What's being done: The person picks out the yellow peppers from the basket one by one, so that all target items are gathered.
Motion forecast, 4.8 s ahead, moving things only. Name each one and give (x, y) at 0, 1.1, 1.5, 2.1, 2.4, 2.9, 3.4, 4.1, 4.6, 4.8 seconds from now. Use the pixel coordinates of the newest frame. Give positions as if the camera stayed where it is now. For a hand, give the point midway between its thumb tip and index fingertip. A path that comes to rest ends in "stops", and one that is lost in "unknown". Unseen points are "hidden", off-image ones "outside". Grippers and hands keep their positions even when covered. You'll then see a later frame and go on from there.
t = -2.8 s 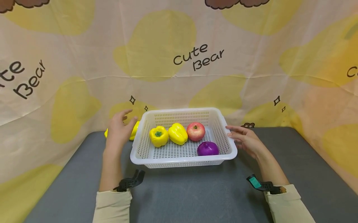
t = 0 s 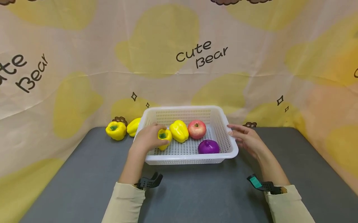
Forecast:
yellow bell pepper: (163, 139) (164, 140) (164, 141) (165, 141) (164, 138) (162, 135) (154, 130) (131, 131) (107, 138) (106, 139)
left hand: (166, 136) (166, 138) (166, 139) (167, 139) (165, 136) (164, 133) (155, 128) (133, 129) (108, 134) (107, 135)

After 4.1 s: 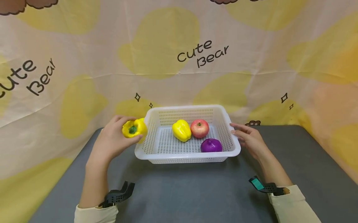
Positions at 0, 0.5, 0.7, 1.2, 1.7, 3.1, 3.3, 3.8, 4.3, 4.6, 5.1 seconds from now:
yellow bell pepper: (134, 131) (111, 137) (110, 138) (114, 141) (115, 143) stops
left hand: (135, 129) (112, 134) (111, 135) (114, 138) (115, 140) (115, 142) (116, 142) (117, 141) (118, 139) (118, 132) (138, 117)

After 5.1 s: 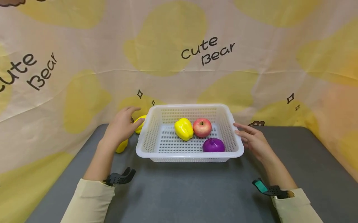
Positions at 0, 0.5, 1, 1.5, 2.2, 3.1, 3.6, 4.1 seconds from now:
yellow bell pepper: (184, 129) (184, 129) (184, 129) (184, 129) (186, 132) (187, 136) stops
left hand: (140, 115) (161, 112) (178, 113) (183, 117) (189, 127) stops

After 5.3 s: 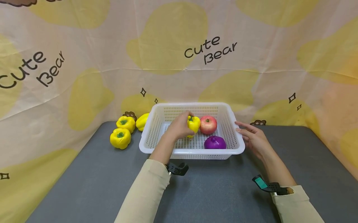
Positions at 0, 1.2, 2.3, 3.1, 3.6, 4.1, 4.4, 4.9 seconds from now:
yellow bell pepper: (192, 126) (191, 121) (136, 120) (130, 122) (131, 126) (133, 129) (134, 131) (136, 134)
left hand: (192, 126) (192, 122) (136, 121) (131, 123) (133, 125) (133, 128) (133, 130) (136, 132)

